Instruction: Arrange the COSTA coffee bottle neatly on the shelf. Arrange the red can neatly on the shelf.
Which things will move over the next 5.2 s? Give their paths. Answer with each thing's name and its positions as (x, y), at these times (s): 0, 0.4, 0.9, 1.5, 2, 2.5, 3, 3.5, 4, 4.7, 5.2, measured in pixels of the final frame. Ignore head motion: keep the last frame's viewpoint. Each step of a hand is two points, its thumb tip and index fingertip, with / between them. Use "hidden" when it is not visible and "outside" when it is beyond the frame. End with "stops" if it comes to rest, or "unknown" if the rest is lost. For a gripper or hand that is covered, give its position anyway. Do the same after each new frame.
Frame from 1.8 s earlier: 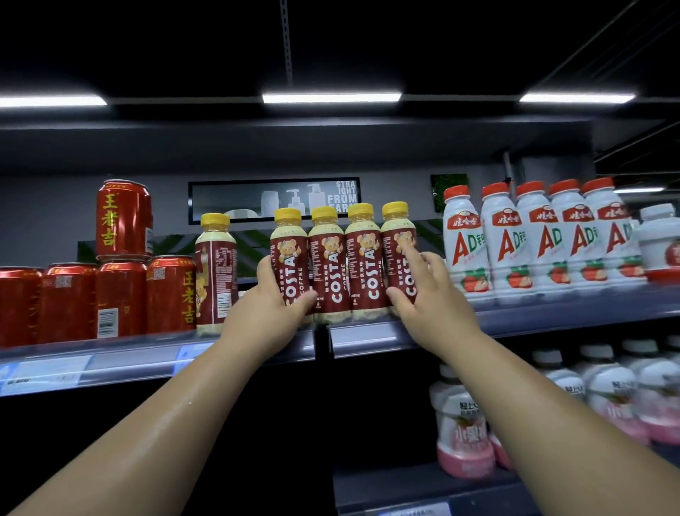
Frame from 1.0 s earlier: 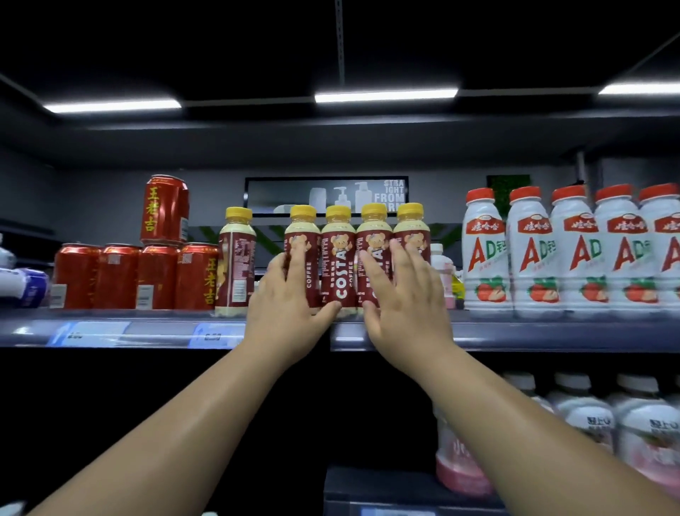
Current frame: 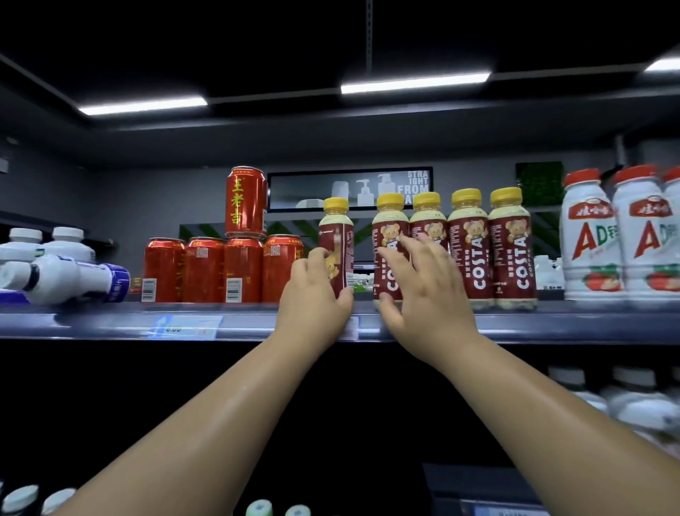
COSTA coffee bottle with yellow cap: (336, 250) (353, 249) (357, 250) (348, 244) (355, 248) (353, 248) (352, 252) (345, 245) stops
left hand: (348, 283)/(326, 246) (360, 283)/(324, 239) (372, 275)/(342, 242) (376, 271)/(357, 275) (368, 276)/(339, 274) (367, 279)/(339, 265) (369, 286)/(338, 246) (268, 299)/(256, 252) (227, 285)/(220, 241) (235, 297)/(232, 259) (238, 296)/(231, 260)
right hand: (385, 297)/(386, 254) (396, 305)/(395, 259) (395, 304)/(394, 257) (392, 298)/(395, 245) (387, 304)/(391, 254) (388, 305)/(390, 258) (390, 308)/(390, 263) (295, 297)/(301, 247) (250, 282)/(269, 231) (254, 291)/(307, 237) (267, 290)/(315, 240)

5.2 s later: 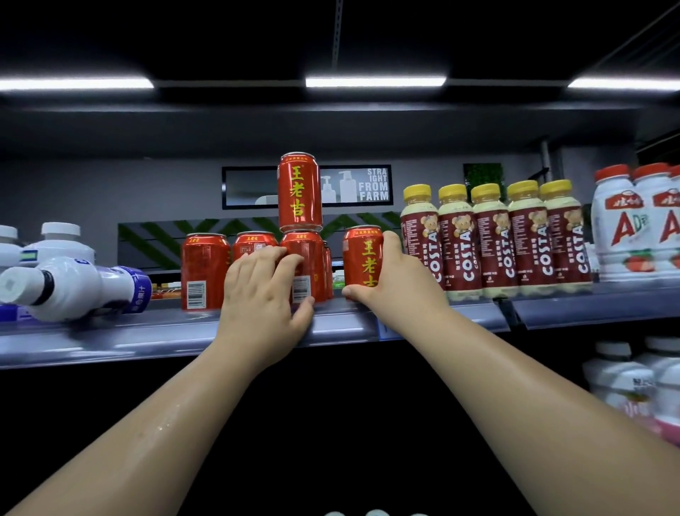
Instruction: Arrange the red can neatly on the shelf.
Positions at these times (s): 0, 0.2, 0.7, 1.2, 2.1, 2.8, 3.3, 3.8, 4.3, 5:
red can with yellow characters: (363, 261) (362, 262) (345, 266) (345, 266) (345, 266) (345, 266) (345, 266) (345, 266) (369, 266) (375, 267)
red can with yellow characters: (300, 191) (300, 191) (298, 191) (270, 166) (153, 246) (170, 273) (165, 280) stops
red can with yellow characters: (306, 266) (306, 266) (306, 266) (306, 266) (306, 266) (306, 266) (310, 272) (319, 266) (324, 267) (332, 268)
left hand: (310, 295)/(295, 255) (309, 294)/(293, 254) (301, 264)/(283, 224) (231, 219)/(206, 176) (165, 282)/(129, 230) (183, 297)/(154, 265) (249, 253)/(236, 208) (306, 266)/(290, 221) (347, 253)/(315, 229) (352, 255)/(324, 226)
right hand: (342, 287)/(385, 233) (345, 284)/(381, 230) (285, 216)/(309, 166) (247, 180)/(289, 134) (174, 245)/(194, 238) (203, 244)/(203, 227) (273, 241)/(280, 214) (304, 235)/(323, 224) (346, 244)/(356, 225) (353, 235)/(363, 227)

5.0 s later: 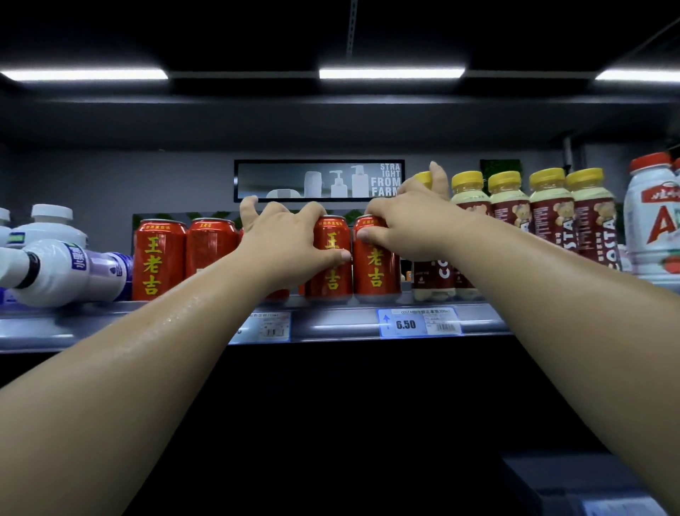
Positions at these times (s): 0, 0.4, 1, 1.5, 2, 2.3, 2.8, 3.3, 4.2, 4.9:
red can with yellow characters: (276, 293) (272, 280) (265, 261) (284, 261) (284, 260) (285, 259) (284, 260) (281, 259) (276, 257) (276, 257)
red can with yellow characters: (211, 249) (211, 249) (209, 264) (211, 261) (209, 261) (220, 260) (227, 259) stops
left hand: (353, 245)/(325, 215) (351, 248)/(327, 213) (242, 244)/(243, 214) (229, 231)/(229, 215) (226, 224)/(223, 215) (244, 223)/(236, 216) (240, 222)/(242, 216) (184, 279)/(130, 212) (274, 284)/(266, 225) (257, 293)/(246, 234)
right hand: (355, 224)/(367, 216) (354, 225)/(366, 215) (244, 242)/(245, 210) (243, 243)/(251, 214) (251, 238)/(253, 213) (252, 238)/(254, 214) (248, 239)/(251, 212) (203, 268)/(210, 199) (276, 278)/(293, 217) (276, 286)/(290, 226)

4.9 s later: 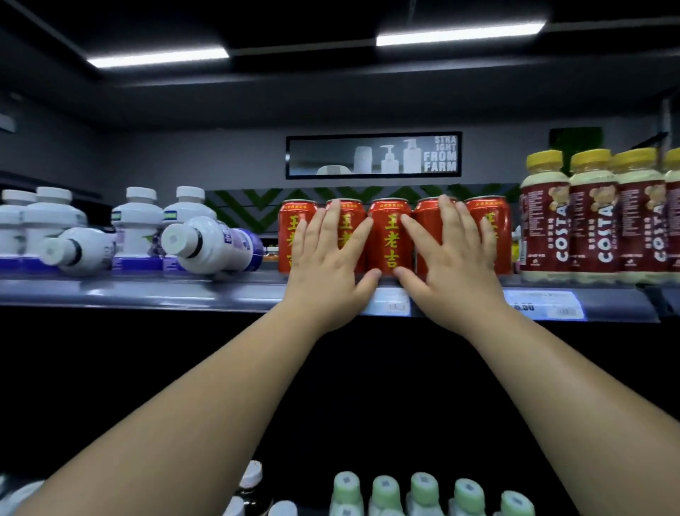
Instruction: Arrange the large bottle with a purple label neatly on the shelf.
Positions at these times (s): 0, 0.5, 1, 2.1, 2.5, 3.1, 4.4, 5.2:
white bottle with purple label: (212, 247) (212, 247) (182, 242) (240, 231) stops
white bottle with purple label: (188, 216) (188, 216) (188, 216) (188, 216) (188, 216) (188, 216) (188, 228) (178, 231)
left hand: (379, 269)/(368, 215) (193, 279)/(191, 222) (175, 263)/(179, 211) (259, 249)/(221, 201) (260, 250)/(219, 204) (261, 251)/(219, 211) (162, 253)/(131, 203) (154, 246)/(117, 203)
right hand: (396, 264)/(409, 208) (230, 289)/(240, 233) (176, 264)/(191, 212) (253, 267)/(262, 215) (255, 268)/(271, 214) (254, 269)/(273, 217) (160, 252)/(190, 188) (144, 253)/(188, 192)

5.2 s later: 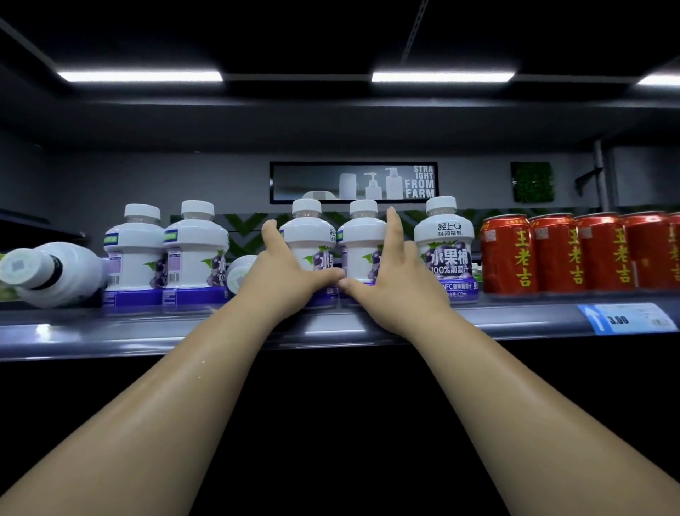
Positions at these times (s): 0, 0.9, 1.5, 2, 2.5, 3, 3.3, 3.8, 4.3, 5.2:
white bottle with purple label: (363, 250) (371, 249) (395, 245) stops
white bottle with purple label: (308, 250) (314, 250) (340, 248) (335, 253) stops
white bottle with purple label: (242, 275) (242, 275) (242, 275) (242, 275) (242, 275) (252, 276) (247, 275) (250, 246) (280, 253) (274, 250)
left hand: (341, 269)/(273, 220) (331, 274)/(302, 246) (359, 271)/(322, 243) (315, 274)/(308, 237) (232, 306)/(221, 263) (207, 287)/(205, 257) (205, 290)/(206, 258) (218, 277)/(209, 226) (238, 274)/(239, 229) (277, 277)/(249, 214)
right hand: (338, 277)/(393, 205) (346, 280)/(397, 204) (415, 293)/(428, 236) (352, 313)/(358, 246) (279, 310)/(268, 251) (239, 280)/(253, 251) (232, 293)/(249, 264) (249, 199)/(257, 186) (271, 210)/(280, 193) (316, 267)/(329, 213)

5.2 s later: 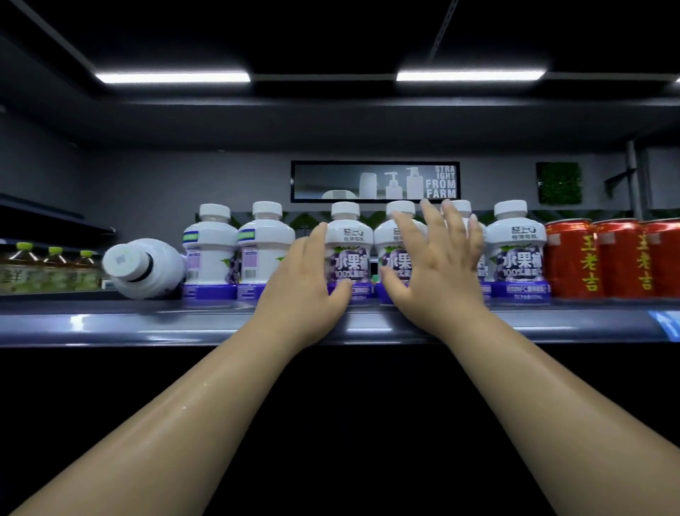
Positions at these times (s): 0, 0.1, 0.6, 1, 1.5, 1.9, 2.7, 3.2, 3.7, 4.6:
white bottle with purple label: (266, 251) (266, 251) (264, 252) (262, 252) (259, 253) (256, 253) (278, 252) (281, 251) (276, 244) hidden
white bottle with purple label: (210, 253) (210, 253) (214, 244) (215, 250) (213, 254) (212, 254) (227, 253) (231, 252) (217, 249) hidden
white bottle with purple label: (146, 268) (146, 268) (146, 268) (146, 268) (146, 268) (146, 268) (146, 268) (146, 268) (146, 268) (98, 277)
left hand: (350, 275)/(323, 215) (322, 267)/(305, 215) (226, 280)/(207, 227) (239, 275)/(189, 221) (206, 263)/(195, 244) (227, 278)/(208, 248) (248, 277)/(225, 258) (245, 274)/(219, 249) (175, 335)/(170, 282) (47, 278)/(53, 262)
right hand: (385, 267)/(398, 215) (365, 261)/(375, 211) (250, 273)/(290, 205) (239, 277)/(289, 206) (237, 285)/(279, 208) (235, 280)/(286, 203) (258, 274)/(321, 225) (266, 278)/(307, 225) (196, 337)/(210, 266) (65, 312)/(91, 255)

